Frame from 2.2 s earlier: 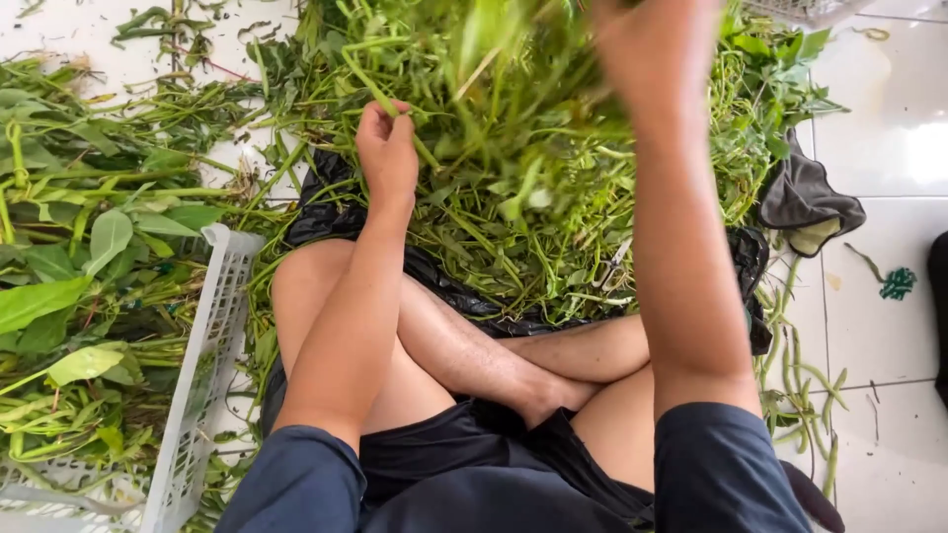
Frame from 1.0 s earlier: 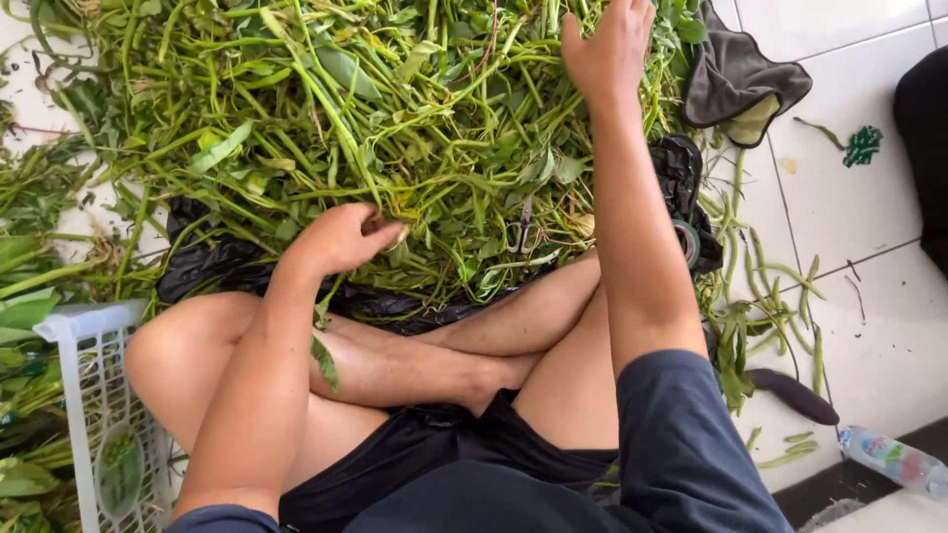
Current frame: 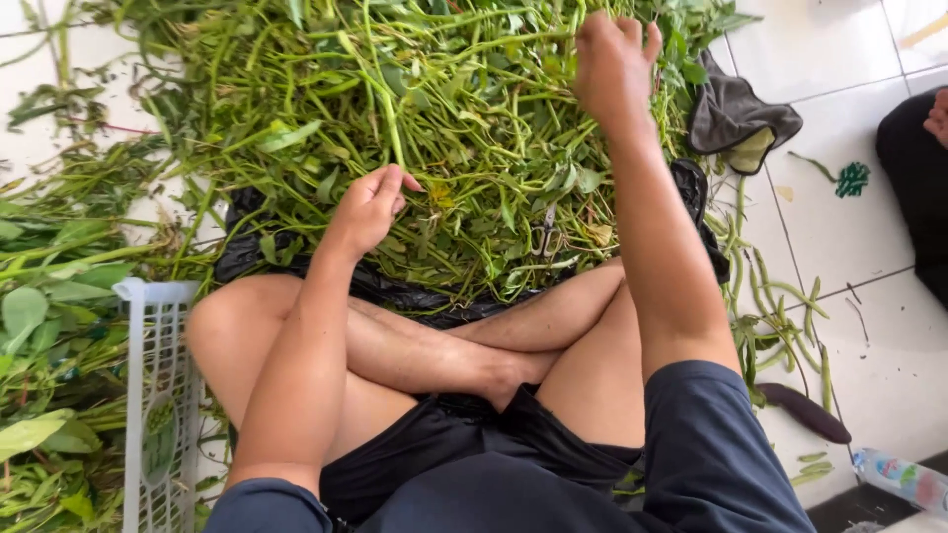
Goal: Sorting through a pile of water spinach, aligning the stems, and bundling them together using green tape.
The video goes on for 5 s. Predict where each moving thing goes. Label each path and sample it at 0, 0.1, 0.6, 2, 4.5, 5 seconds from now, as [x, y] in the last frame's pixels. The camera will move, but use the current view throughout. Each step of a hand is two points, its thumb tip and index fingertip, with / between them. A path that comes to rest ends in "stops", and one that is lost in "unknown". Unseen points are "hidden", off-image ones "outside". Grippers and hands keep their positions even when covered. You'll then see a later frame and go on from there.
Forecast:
bunch of water spinach stems: [385, 111] [386, 106] [370, 90] [312, 98] [319, 101] [421, 159]
left hand: [400, 170]/[417, 190] [395, 168]/[412, 189] [377, 136]/[403, 152] [356, 132]/[372, 156] [373, 148]/[391, 186] [456, 195]/[460, 220]
right hand: [584, 44]/[581, 37] [609, 12]/[607, 18] [463, 130]/[462, 114] [415, 168]/[427, 166] outside [453, 244]/[458, 226]

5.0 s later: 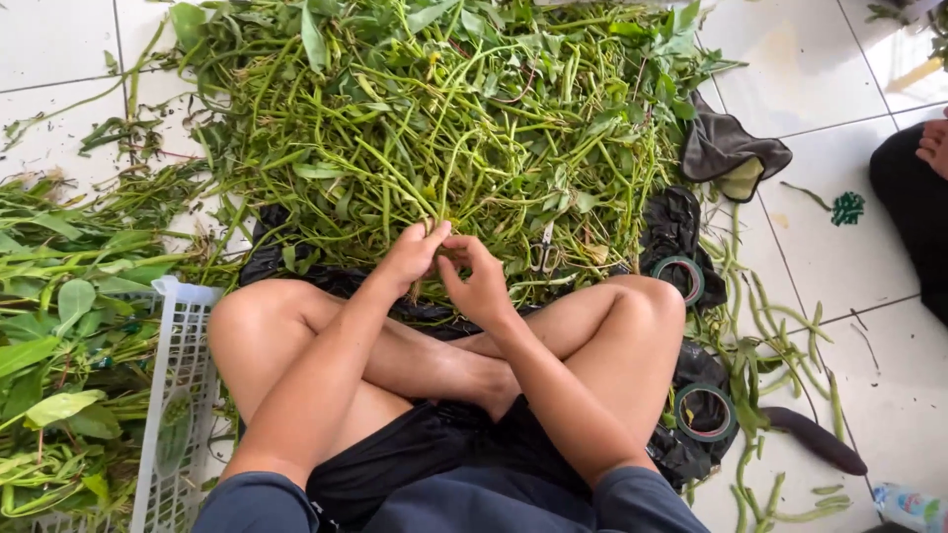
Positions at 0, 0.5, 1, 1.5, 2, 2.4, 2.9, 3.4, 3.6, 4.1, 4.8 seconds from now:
bunch of water spinach stems: [415, 190] [420, 189] [426, 191] [428, 202] [431, 200] [428, 192] [425, 187] [432, 197] [433, 195] [208, 167] [337, 135]
left hand: [446, 220]/[451, 244] [431, 209]/[440, 226] [425, 212]/[446, 226] [456, 232]/[468, 237] [469, 247]/[473, 249] [462, 239]/[460, 233] [462, 236]/[472, 252] [469, 264]/[476, 266] [462, 247]/[475, 250] [294, 179]/[306, 174] [365, 171]/[385, 191]
right hand: [440, 262]/[445, 245] [441, 265]/[460, 229] [456, 249]/[451, 226] [464, 240]/[460, 227] [458, 240]/[454, 231] [455, 240]/[451, 228] [463, 237]/[448, 211] [464, 237]/[439, 237] [461, 237]/[443, 218] [498, 224]/[495, 203] [486, 164]/[481, 159]

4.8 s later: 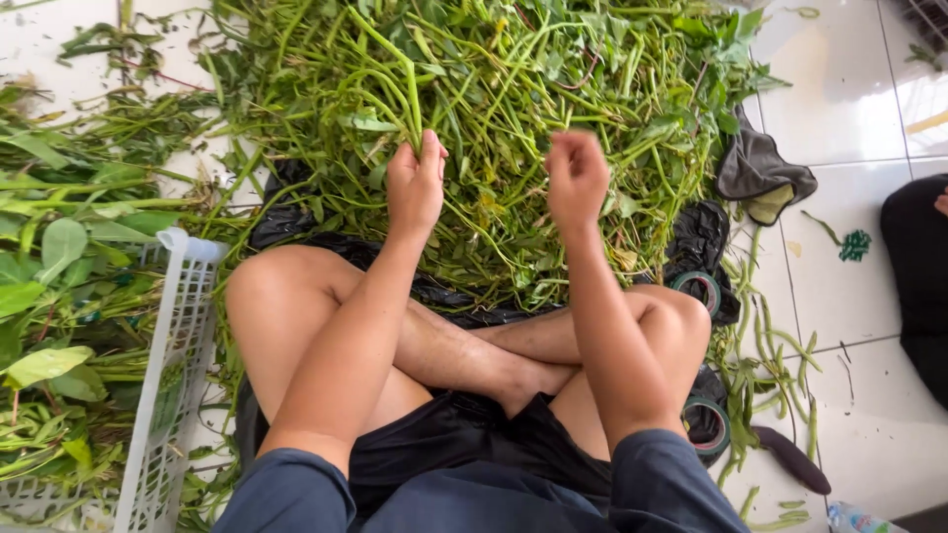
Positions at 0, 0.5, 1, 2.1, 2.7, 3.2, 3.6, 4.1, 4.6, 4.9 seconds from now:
bunch of water spinach stems: [406, 86] [444, 96] [541, 209] [547, 215] [532, 207] [534, 215] [531, 208] [472, 147] [492, 159] [494, 169]
left hand: [432, 131]/[447, 157] [460, 150]/[469, 174] [536, 239]/[506, 266] [527, 232]/[499, 252] [502, 223]/[477, 248] [512, 223]/[489, 247] [501, 218]/[488, 238] [475, 186]/[456, 215] [467, 188]/[459, 209] [467, 195]/[456, 215]
right hand: [555, 141]/[551, 135] [551, 131]/[550, 119] [532, 209]/[542, 190] [547, 199]/[566, 184] [560, 190]/[582, 177] [552, 195]/[565, 179] [545, 198]/[554, 188] [590, 124]/[610, 115] [634, 18]/outside [643, 9]/outside

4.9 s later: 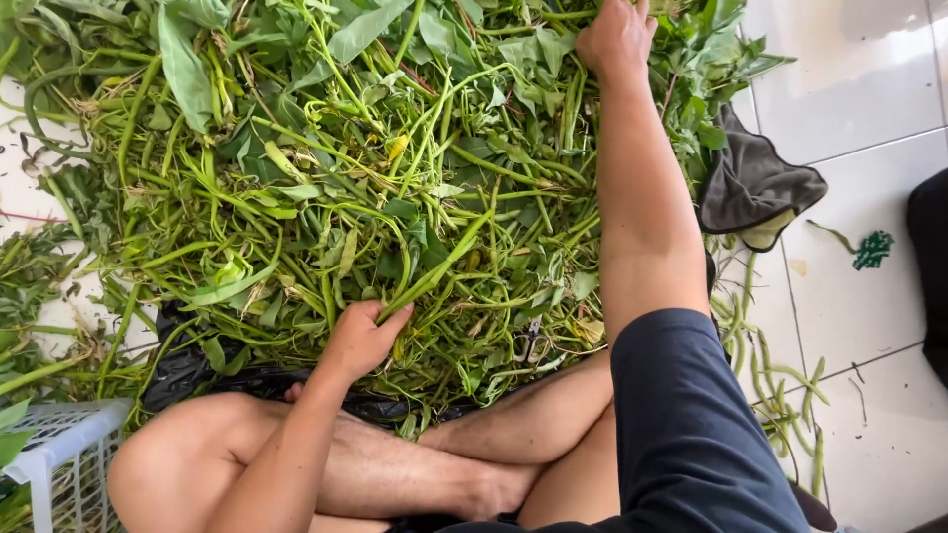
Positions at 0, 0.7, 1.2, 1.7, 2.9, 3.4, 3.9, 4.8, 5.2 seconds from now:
bunch of water spinach stems: [437, 271] [441, 268] [442, 268] [413, 287] [404, 305] [401, 299] [456, 318] [464, 324] [495, 326]
water spinach stalk: [563, 16] [548, 3] [567, 28] [626, 32] [446, 339] [494, 296] hidden hidden hidden
left hand: [406, 312]/[399, 332] [410, 310]/[398, 331] [412, 311]/[400, 325] [402, 313]/[399, 342] [418, 340]/[429, 347] [422, 340]/[435, 351] [470, 377]/[466, 383] [480, 400]/[476, 390] [487, 418]/[476, 415]
right hand: [599, 37]/[600, 0] [567, 21]/[584, 35] [590, 59]/[599, 58] outside [454, 370]/[453, 384] [480, 351]/[471, 358] [568, 323]/[545, 319] [471, 424]/[486, 362] [462, 361]/[459, 368]

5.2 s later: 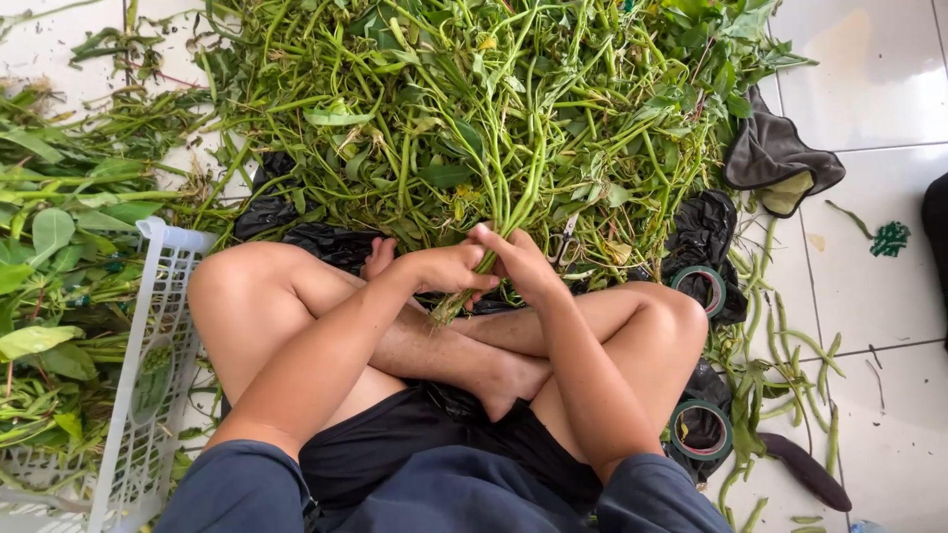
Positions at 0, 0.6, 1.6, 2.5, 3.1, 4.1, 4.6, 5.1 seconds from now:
bunch of water spinach stems: [512, 200] [547, 219] [536, 199] [541, 191] [558, 225] [301, 82] [332, 124] [371, 116]
left hand: [496, 282]/[487, 281] [500, 259]/[484, 279] [500, 262]/[486, 271] [497, 249]/[503, 228] [518, 265]/[491, 280] [334, 132]/[358, 160] [384, 141]/[389, 172] [426, 152]/[410, 137]
right hand: [481, 225]/[478, 241] [533, 202]/[520, 209] [496, 217]/[481, 223] [490, 217]/[483, 229] [586, 197]/[550, 181] [548, 208]/[571, 170] [516, 212]/[532, 198] [536, 204]/[549, 185]

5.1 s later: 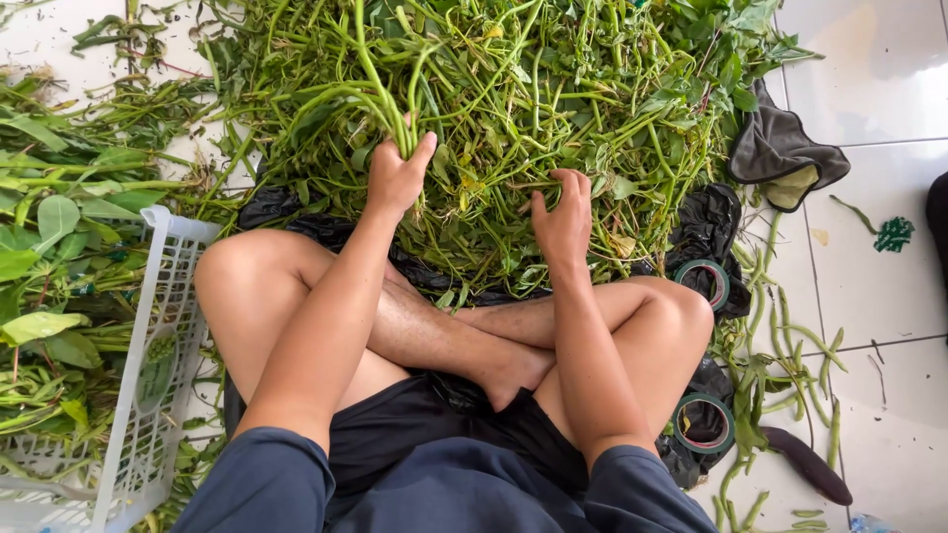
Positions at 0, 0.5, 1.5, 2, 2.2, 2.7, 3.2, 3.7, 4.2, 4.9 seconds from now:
bunch of water spinach stems: [379, 98] [402, 115] [425, 124] [425, 124] [429, 123] [417, 119] [411, 118] [413, 121] [360, 103] [388, 88]
long thin water spinach stalk: hidden [527, 191] [499, 186] [492, 177] [498, 175] [516, 178] [578, 160] [676, 138] [571, 161] hidden
left hand: [434, 136]/[418, 120] [439, 159]/[436, 178] [469, 169]/[467, 192] [470, 176]/[465, 198] [469, 177]/[465, 200] [456, 164]/[450, 185] [453, 165]/[447, 186] [453, 166]/[443, 179] [428, 147]/[435, 154] [397, 138]/[408, 166]
right hand: [542, 192]/[556, 174] [531, 209]/[541, 197] [499, 230]/[499, 233] [490, 231]/[490, 226] [491, 234]/[494, 229] [557, 212]/[556, 206] [655, 184]/[651, 181] [763, 198]/[757, 189] [640, 198]/[632, 188] [618, 180]/[614, 173]

